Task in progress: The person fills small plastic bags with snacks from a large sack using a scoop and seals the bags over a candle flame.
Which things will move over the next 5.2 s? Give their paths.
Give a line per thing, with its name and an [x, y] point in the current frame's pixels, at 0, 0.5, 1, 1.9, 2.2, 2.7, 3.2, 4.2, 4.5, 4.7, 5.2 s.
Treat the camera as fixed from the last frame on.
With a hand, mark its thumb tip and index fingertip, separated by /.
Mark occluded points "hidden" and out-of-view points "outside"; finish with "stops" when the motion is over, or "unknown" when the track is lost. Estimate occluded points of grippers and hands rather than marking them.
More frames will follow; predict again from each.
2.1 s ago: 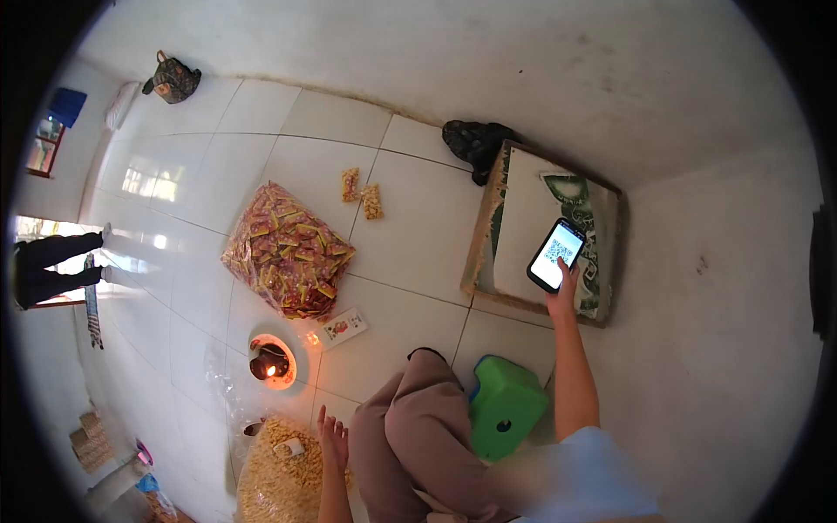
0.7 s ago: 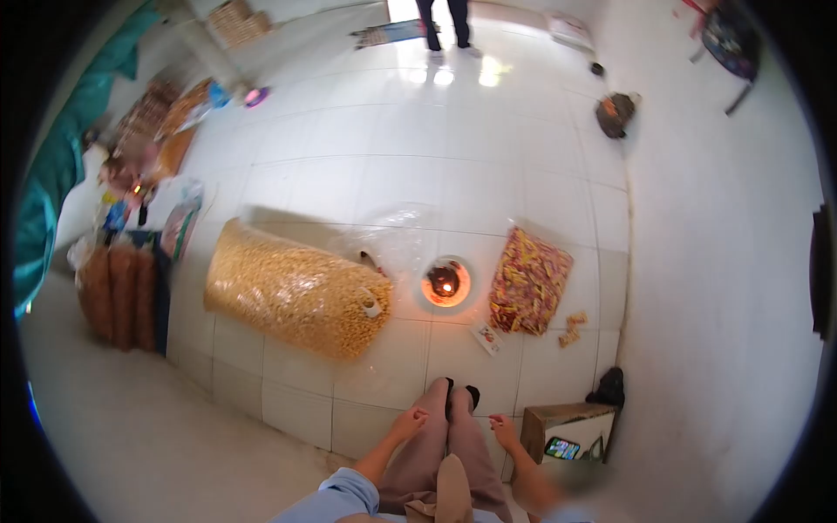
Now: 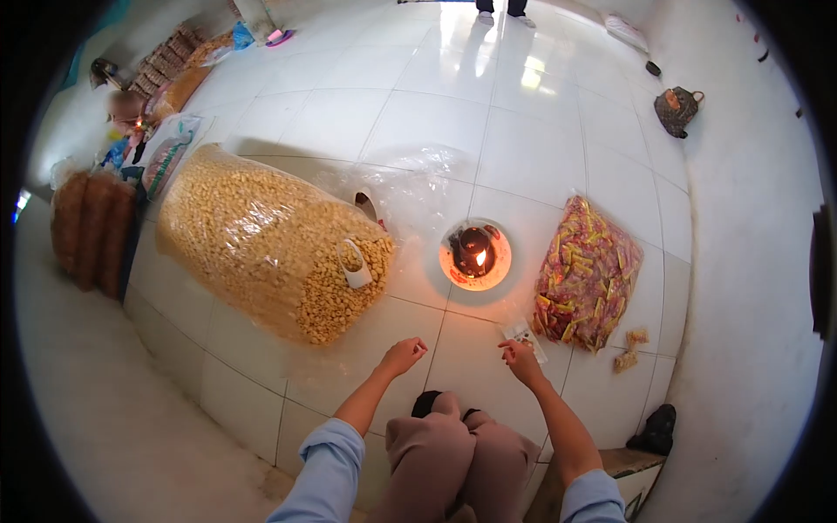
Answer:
small clear plastic bag: hidden hidden hidden [499, 314] [502, 318] [502, 323] [506, 321] [525, 298] [533, 306] [487, 323] [320, 324]
left hand: [423, 350]/[422, 348] [432, 349]/[428, 349] [467, 352]/[464, 350] [491, 324]/[495, 311] [488, 328]/[490, 322] [490, 334]/[491, 327] [497, 336]/[495, 330] [507, 310]/[489, 286] [491, 300]/[490, 288] [448, 313]/[447, 295] [322, 327]/[299, 300]
right hand: [507, 350]/[501, 347] [555, 367]/[550, 364] [546, 358]/[544, 352] [507, 310]/[507, 307] [504, 315]/[504, 315] [501, 320]/[501, 315] [505, 321]/[504, 319] [553, 291]/[555, 289] [586, 297]/[590, 293] [563, 306]/[572, 291] [335, 336]/[318, 303]

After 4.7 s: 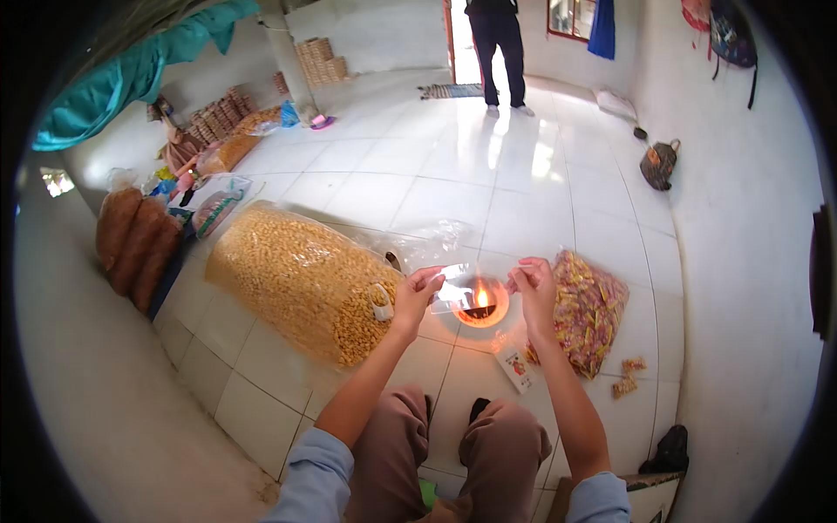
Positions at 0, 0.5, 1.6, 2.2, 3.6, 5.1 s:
small clear plastic bag: [468, 285] [359, 299] [350, 305] [353, 309] [359, 302] [353, 332]
left hand: [443, 276]/[443, 270] [361, 300]/[348, 280] [348, 304]/[340, 302] [353, 315]/[334, 305] [363, 312]/[347, 294] [360, 330]/[347, 327]
right hand: [515, 270]/[521, 262] [369, 310]/[360, 285] [361, 309]/[354, 298] [361, 310]/[363, 308] [364, 298]/[365, 300] [382, 313]/[387, 295]

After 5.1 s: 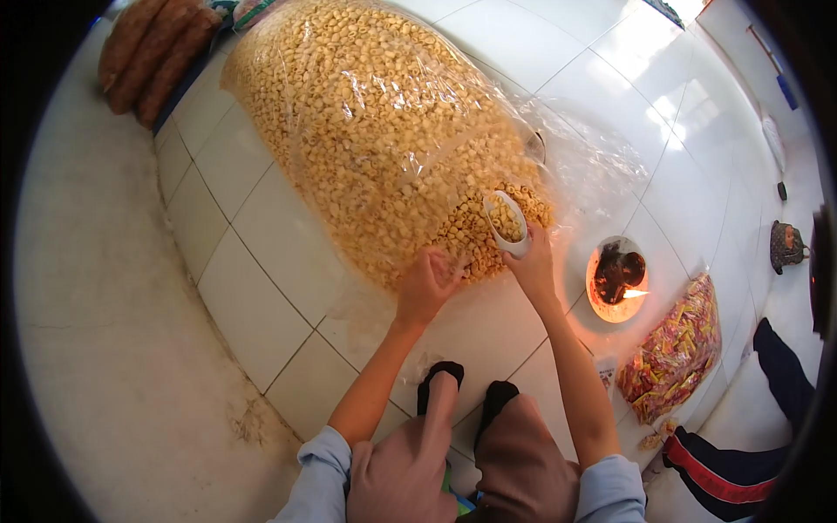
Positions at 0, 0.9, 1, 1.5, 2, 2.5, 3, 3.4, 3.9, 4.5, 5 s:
white plastic scoop: [507, 224] [512, 239] [516, 235] [526, 244] [529, 240] [521, 239] [514, 225] [496, 224] [510, 232] stops
small clear plastic bag: [447, 269] [451, 260] [453, 259] [460, 261] [464, 257] [459, 256] [456, 253] [459, 251] [471, 245] [490, 256] [506, 255]
left hand: [462, 272]/[439, 255] [459, 273]/[439, 249] [461, 274]/[443, 247] [469, 279]/[457, 247] [471, 276]/[459, 242] [465, 271]/[457, 236] [465, 264]/[450, 231] [469, 261]/[445, 231] [482, 259]/[455, 229] [491, 267]/[496, 250] [503, 265]/[507, 248]
right hand: [505, 249]/[527, 222] [512, 261]/[519, 222] [527, 261]/[530, 221] [555, 263]/[541, 218] [559, 260]/[544, 213] [552, 255]/[536, 210] [532, 251]/[533, 207] [497, 252]/[518, 223] [492, 253]/[499, 235] [523, 266]/[514, 263] [532, 266]/[521, 262]

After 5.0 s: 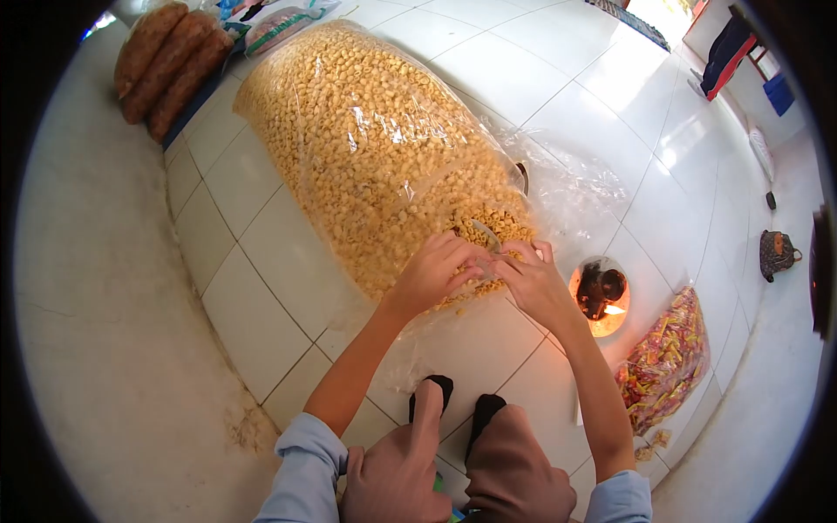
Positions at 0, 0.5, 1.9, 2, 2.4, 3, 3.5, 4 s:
white plastic scoop: [483, 238] [483, 238] [483, 238] [483, 238] [483, 238] [497, 243] [524, 250] [514, 255]
small clear plastic bag: [484, 265] [490, 267] [468, 262] [466, 266] [455, 264] [442, 268] [456, 267] [461, 268]
left hand: [481, 273]/[484, 259] [470, 277]/[488, 266] [476, 280]/[460, 242] [476, 280]/[464, 249] [468, 274]/[451, 253] [457, 274]/[436, 254] [470, 277]/[453, 250] [472, 276]/[460, 246]
right hand: [507, 275]/[497, 271] [515, 271]/[507, 264] [484, 268]/[483, 264] [481, 269]/[481, 265] [505, 244]/[508, 234] [502, 270]/[516, 236] [557, 278]/[545, 226] [554, 279]/[537, 226]

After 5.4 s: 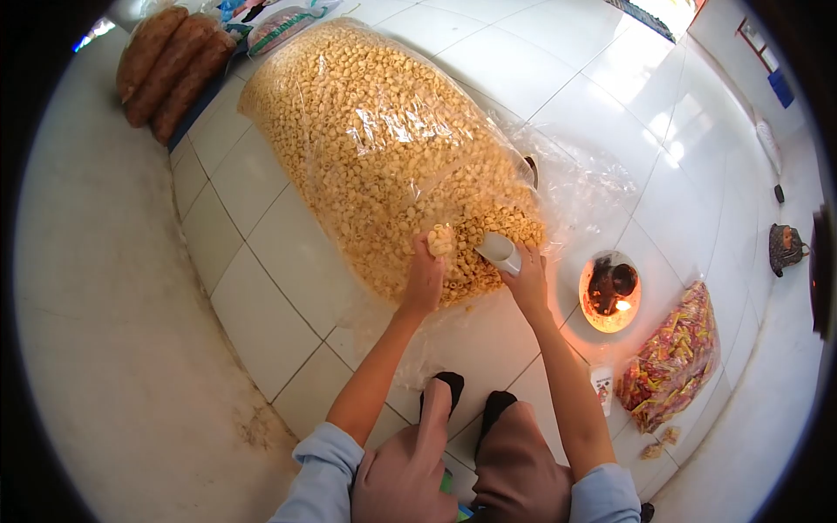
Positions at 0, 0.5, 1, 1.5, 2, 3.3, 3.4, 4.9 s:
small clear plastic bag: [441, 242] [468, 242] [499, 242] [552, 255] [690, 361] [658, 367] stops
left hand: [446, 252]/[433, 230] [471, 258]/[456, 233] [506, 261]/[498, 228] [559, 240]/[556, 219] [717, 344]/[717, 312] [656, 389]/[667, 353] [654, 387]/[659, 352] [661, 382]/[663, 355]
right hand: [504, 273]/[518, 245] [482, 252]/[493, 218] [511, 225]/[512, 220] [564, 239]/[571, 231] [699, 355]/[707, 328] [693, 382]/[701, 370] [696, 383]/[709, 373] [716, 404]/[725, 406]

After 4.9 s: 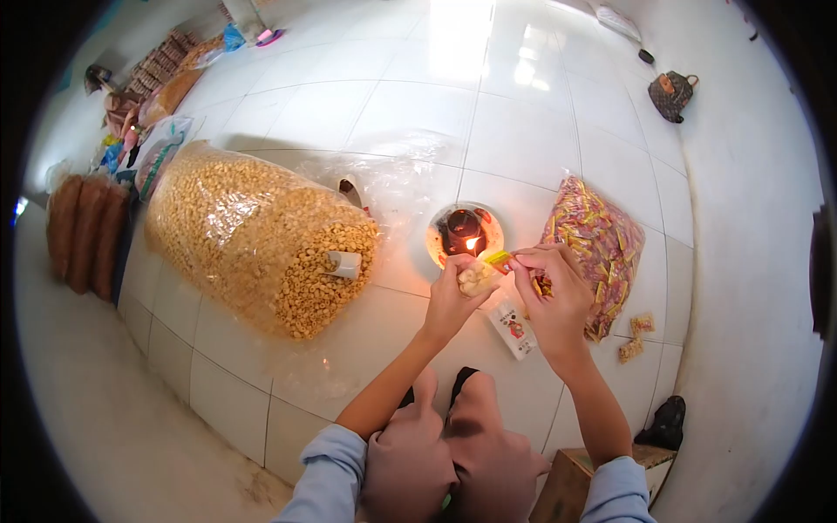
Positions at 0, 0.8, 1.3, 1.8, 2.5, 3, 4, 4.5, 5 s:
white plastic scoop: [343, 264] [343, 264] [343, 264] [343, 264] [333, 261] [307, 233] [296, 231] [349, 257] [341, 255]
small clear plastic bag: [476, 277] [389, 277] [375, 269] [311, 276] [295, 301] [313, 272] [311, 265] [291, 270] [310, 267]
red and yellow seasoning sachet: [498, 260] [372, 270] hidden hidden hidden hidden hidden hidden hidden
left hand: [493, 283]/[469, 259] [417, 281]/[387, 259] [402, 275]/[383, 244] [321, 284]/[312, 268] [303, 300]/[291, 291] [322, 273]/[306, 257] [319, 269]/[304, 257] [302, 272]/[291, 265] [318, 276]/[303, 261]
right hand: [519, 265]/[526, 259] [386, 291]/[388, 268] [372, 260]/[378, 252] [326, 232]/[327, 225] [340, 275]/[338, 248] [337, 243]/[318, 206] [328, 242]/[304, 204] [356, 272]/[366, 248] [346, 265]/[362, 242]

